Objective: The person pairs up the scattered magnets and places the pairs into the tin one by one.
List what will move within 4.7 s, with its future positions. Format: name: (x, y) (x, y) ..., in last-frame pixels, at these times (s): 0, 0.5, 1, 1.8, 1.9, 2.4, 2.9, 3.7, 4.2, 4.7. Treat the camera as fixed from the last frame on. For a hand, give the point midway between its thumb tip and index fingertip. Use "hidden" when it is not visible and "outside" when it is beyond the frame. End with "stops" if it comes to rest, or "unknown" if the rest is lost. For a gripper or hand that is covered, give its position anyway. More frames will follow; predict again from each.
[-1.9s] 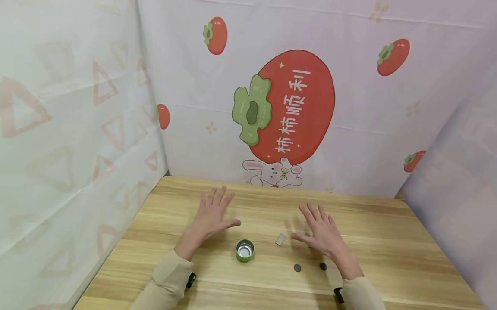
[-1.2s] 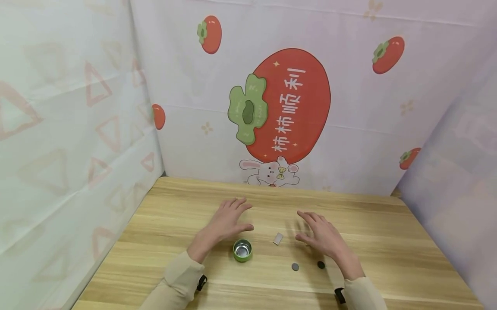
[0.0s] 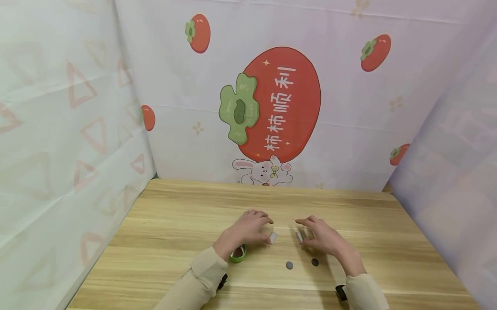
rectangular silver magnet: (300, 236) (300, 237) (299, 237) (292, 239) (290, 239) (286, 239) (281, 239) stops
left hand: (273, 233) (274, 239) (275, 240) (276, 239) (276, 239) (277, 238) (278, 239) (277, 238) (277, 239) (262, 232)
right hand: (300, 235) (301, 239) (301, 240) (293, 241) (292, 241) (287, 240) (282, 241) stops

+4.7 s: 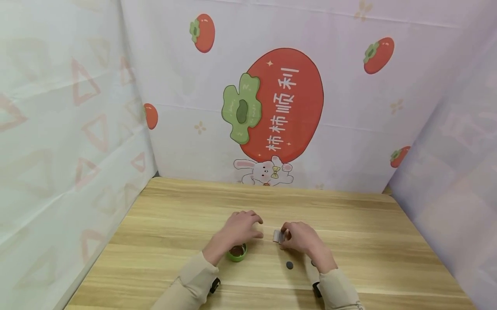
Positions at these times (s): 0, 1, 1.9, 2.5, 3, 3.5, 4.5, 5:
rectangular silver magnet: (276, 236) (276, 236) (276, 237) (275, 237) (276, 238) (270, 238) (254, 240) (248, 244)
rectangular silver magnet: (281, 237) (281, 237) (281, 239) (281, 238) (282, 239) (275, 238) (260, 240) (254, 244)
left hand: (263, 231) (239, 242) (236, 250) (237, 249) stops
right hand: (281, 242) (282, 243) (282, 244) (283, 245) (283, 244) (277, 242) (261, 244) (255, 247)

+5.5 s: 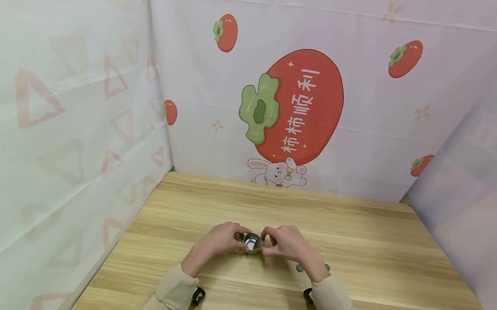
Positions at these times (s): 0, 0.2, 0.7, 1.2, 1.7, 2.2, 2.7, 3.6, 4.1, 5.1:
left hand: (250, 244) (250, 244) (249, 248) (256, 246) (258, 248) (258, 249) (258, 248) (252, 247) (253, 245) (266, 245)
right hand: (262, 247) (259, 246) (260, 244) (262, 244) (260, 245) (259, 248) (260, 252) (269, 247) (279, 245) (296, 243)

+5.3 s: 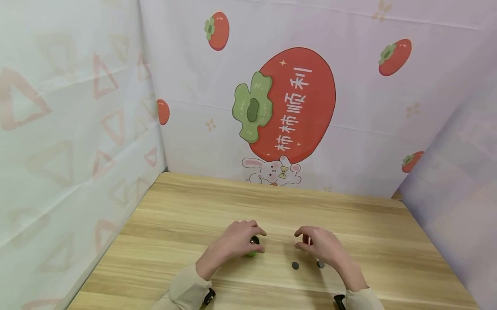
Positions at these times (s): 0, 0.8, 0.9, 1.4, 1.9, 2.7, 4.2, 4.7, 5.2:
dark round magnet: (321, 263) (321, 263) (321, 263) (321, 263) (320, 263) (320, 261) (308, 263) (304, 263) (302, 263)
left hand: (266, 245) (282, 256) (285, 257) (293, 266) stops
right hand: (296, 243) (310, 253) (311, 255) (316, 263) (320, 268) (320, 268) (308, 268) (305, 269) (301, 270)

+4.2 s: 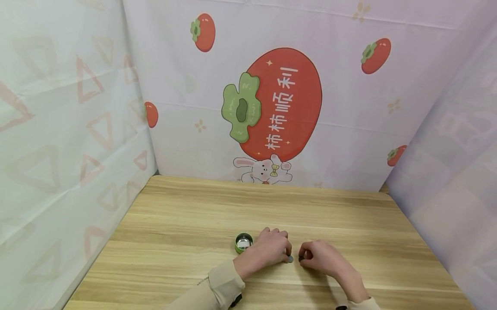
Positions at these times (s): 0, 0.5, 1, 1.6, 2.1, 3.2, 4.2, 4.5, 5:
left hand: (291, 262) (291, 262) (290, 262) (289, 261) (281, 253) (249, 243) (244, 245) stops

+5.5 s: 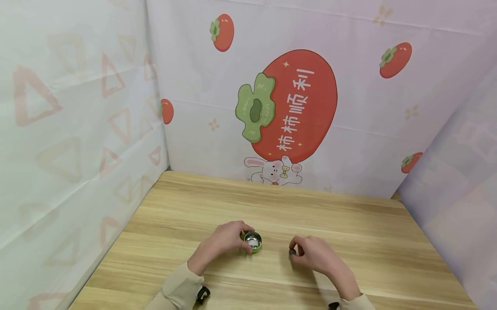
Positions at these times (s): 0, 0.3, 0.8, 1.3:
dark round magnet: (292, 252) (283, 247) (266, 242) (257, 238)
dark round magnet: (294, 251) (284, 246) (267, 241) (258, 238)
right hand: (291, 255) (282, 249) (265, 245) (257, 241)

